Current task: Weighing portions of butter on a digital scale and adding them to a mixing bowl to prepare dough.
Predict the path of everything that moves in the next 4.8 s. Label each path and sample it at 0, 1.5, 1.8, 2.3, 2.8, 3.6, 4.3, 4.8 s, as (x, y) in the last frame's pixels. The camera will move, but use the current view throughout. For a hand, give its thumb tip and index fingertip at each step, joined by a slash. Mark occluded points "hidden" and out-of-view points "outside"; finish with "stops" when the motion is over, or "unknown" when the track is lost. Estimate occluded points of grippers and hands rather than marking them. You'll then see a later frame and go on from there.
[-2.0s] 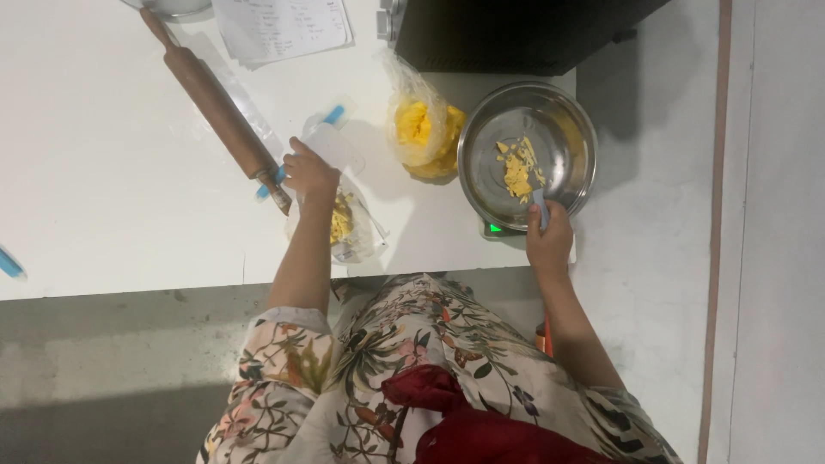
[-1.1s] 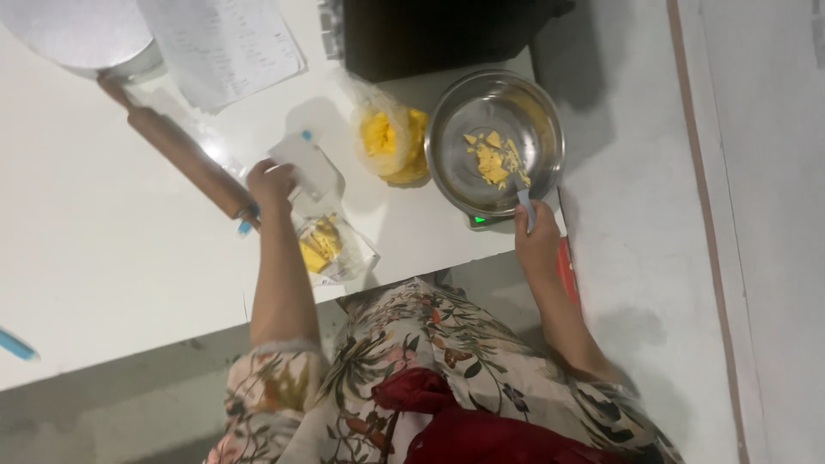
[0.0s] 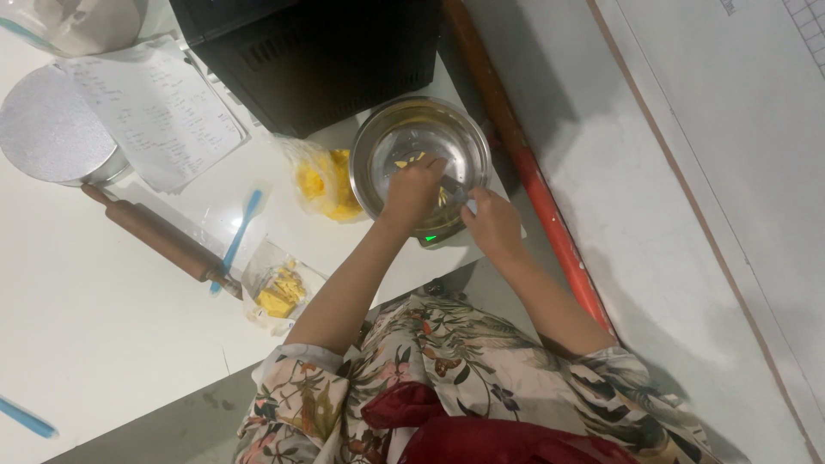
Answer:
white plastic dough scraper: (436, 168) (394, 169) (353, 161) (402, 163) (417, 161) (400, 174) (400, 178) (400, 184)
left hand: (442, 189)/(442, 166) (395, 199)/(408, 184) (354, 186)/(359, 175) (406, 182)/(413, 172) (412, 171)/(422, 161) (389, 161)/(384, 150) (389, 165)/(381, 156) (388, 172)/(382, 164)
right hand: (465, 207)/(474, 197) (472, 192)/(478, 191) (470, 200)/(478, 203) (457, 213)/(466, 202) (481, 217)/(490, 207) (483, 196)/(486, 203) (474, 194)/(479, 200) (473, 193)/(473, 204)

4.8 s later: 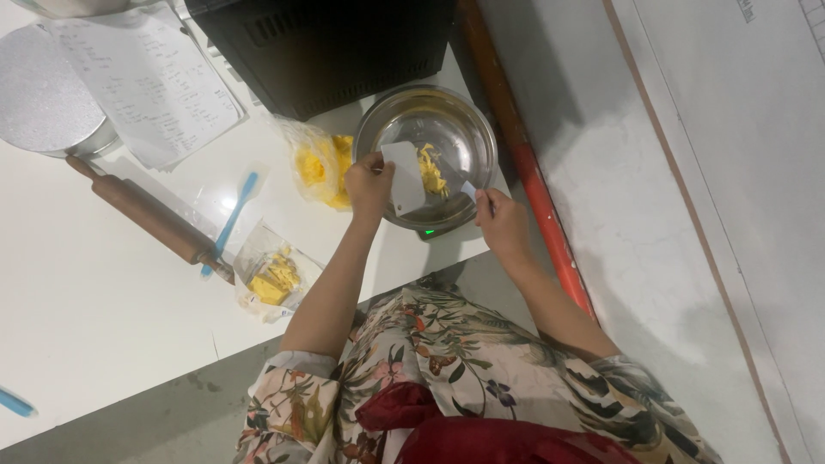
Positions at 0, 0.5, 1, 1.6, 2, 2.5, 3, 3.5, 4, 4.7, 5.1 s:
small knife with pale blue handle: (467, 188) (463, 192) (479, 186) (357, 253) (357, 234) stops
white plastic dough scraper: (402, 177) (400, 174) (375, 166) (192, 270) (202, 232) (223, 220) stops
butter block in open paper wrapper: (275, 276) (275, 276) (275, 276) (275, 276) (275, 276) (275, 276) (285, 282) (315, 241) (403, 182) (415, 157) (410, 155)
left hand: (391, 164)/(385, 154) (387, 162)/(379, 153) (356, 156)/(349, 146) (174, 269)/(168, 264) (188, 238)/(180, 232) (260, 314)/(242, 291) (292, 317)/(258, 287) (297, 286)/(274, 236) (370, 204)/(374, 150) (381, 173)/(395, 122) (378, 177)/(388, 119)
right hand: (478, 191)/(476, 202) (476, 194)/(476, 207) (488, 191)/(487, 198) (356, 256)/(358, 250) (366, 248)/(362, 233) (350, 266)/(352, 265) (339, 270)/(345, 268) (379, 249)/(381, 248) (444, 194)/(446, 179) (437, 176)/(430, 157) (439, 175)/(439, 158)

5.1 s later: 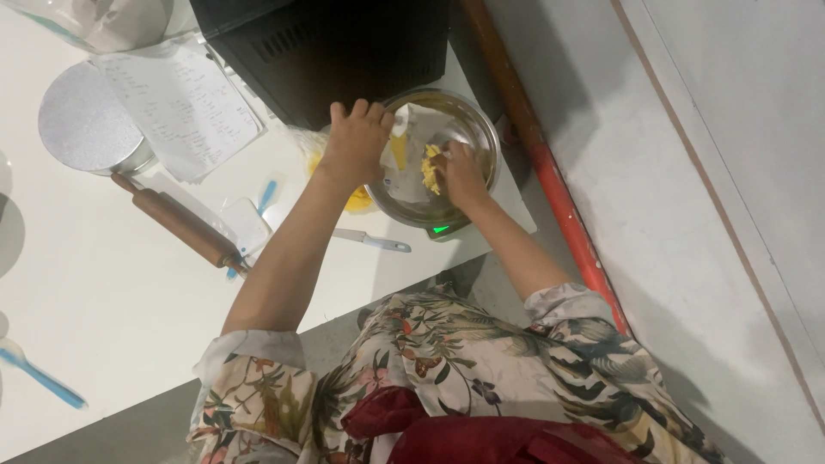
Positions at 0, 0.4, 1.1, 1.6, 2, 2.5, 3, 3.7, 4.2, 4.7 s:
small knife with pale blue handle: (371, 240) (371, 240) (371, 240) (373, 236) (385, 234) (359, 251) (346, 261) (345, 243) (344, 262) (342, 270)
butter block in open paper wrapper: (405, 151) (375, 143) (299, 260) (311, 265) (314, 258) stops
left hand: (377, 174)/(384, 119) (346, 177)/(339, 121) (307, 288)/(267, 267) (324, 299)/(281, 283) (299, 282)/(287, 284) (291, 286)/(275, 286) (289, 280)/(265, 274) (281, 294)/(258, 284) (288, 276)/(288, 261) (289, 286)/(283, 260)
right hand: (441, 172)/(440, 155) (455, 168)/(456, 165) (429, 188)/(423, 174) (378, 256)/(371, 246) (394, 249)/(388, 233) (361, 259)/(363, 250) (348, 268)/(350, 264) (340, 264)/(350, 258) (338, 277)/(348, 271) (336, 277)/(344, 276)

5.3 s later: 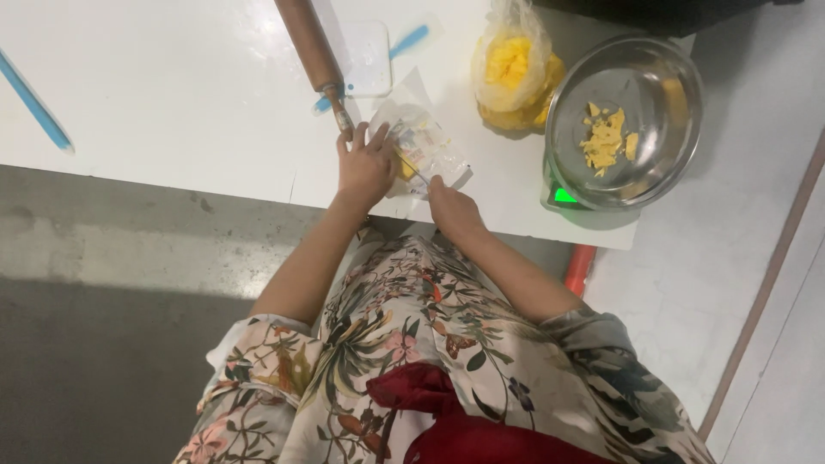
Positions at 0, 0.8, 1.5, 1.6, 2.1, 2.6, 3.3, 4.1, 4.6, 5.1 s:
small knife with pale blue handle: (424, 179) (430, 177) (422, 176) (421, 176) (420, 177) (421, 176) (421, 182) (421, 170) (422, 183) (496, 173)
butter block in open paper wrapper: (414, 156) (414, 156) (414, 156) (414, 156) (414, 156) (414, 156) (414, 156) (403, 156) (413, 164) (492, 146)
left hand: (392, 159)/(392, 136) (447, 132)/(440, 121) (445, 130)/(436, 119) (444, 131)/(435, 120) (444, 128)/(436, 117) (445, 132)/(437, 117) (444, 131)/(439, 119) (396, 206)/(357, 163) (409, 197)/(380, 158) (465, 181)/(452, 133)
right hand: (434, 193)/(440, 193) (428, 188)/(439, 191) (423, 185)/(436, 187) (422, 184)/(434, 187) (423, 184)/(433, 184) (422, 185)/(434, 186) (419, 186)/(430, 186) (427, 176)/(439, 182) (432, 192)/(440, 193) (495, 190)/(506, 191)

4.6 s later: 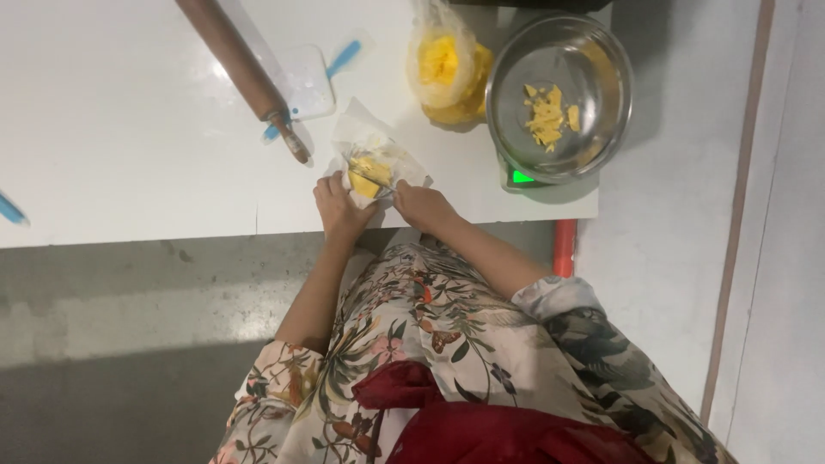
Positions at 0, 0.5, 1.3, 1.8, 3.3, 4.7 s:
small knife with pale blue handle: (385, 187) (449, 161) (556, 141) (616, 144) (589, 135) (580, 158)
butter block in open paper wrapper: (373, 170) (436, 133) (542, 102) (513, 76) (371, 148) (535, 107)
left hand: (375, 203)/(339, 170) (421, 174)/(395, 129) (514, 135)/(523, 76) (494, 114)/(479, 53) (366, 178)/(331, 141) (499, 145)/(509, 81)
right hand: (396, 194)/(405, 194) (451, 177)/(462, 177) (557, 151)/(557, 155) (611, 151)/(610, 151) (588, 149)/(585, 149) (579, 174)/(576, 167)

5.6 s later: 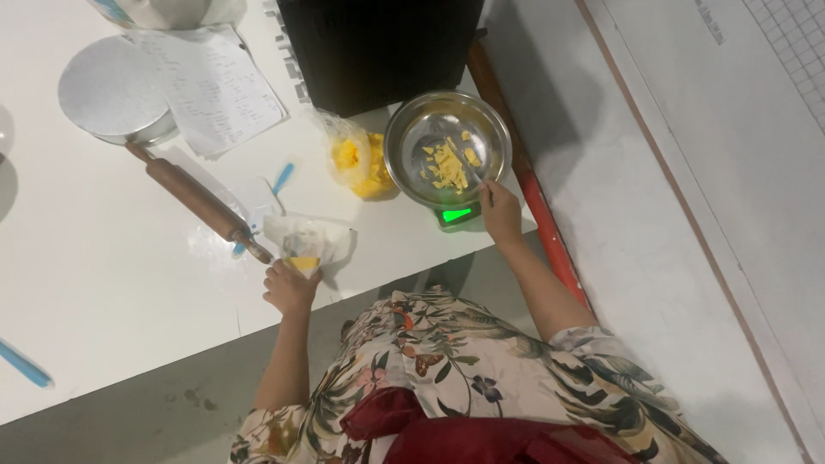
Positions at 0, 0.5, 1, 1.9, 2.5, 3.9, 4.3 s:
small knife with pale blue handle: (474, 175) (471, 172) (483, 159) (482, 166) (480, 182) (488, 192) (490, 187)
white plastic dough scraper: (258, 204) (258, 204) (258, 204) (259, 195) (480, 147) (480, 158) (467, 152)
left hand: (321, 273)/(280, 263) (422, 210)/(428, 185) (436, 187)/(448, 149) (264, 208)/(236, 205) (461, 169)/(470, 153) (455, 192)/(474, 164) (442, 184)/(464, 158)
right hand: (479, 186)/(482, 181) (480, 190)/(485, 174) (489, 179)/(493, 165) (487, 178)/(494, 168) (482, 191)/(483, 175) (489, 178)/(482, 191) (502, 188)/(489, 198)

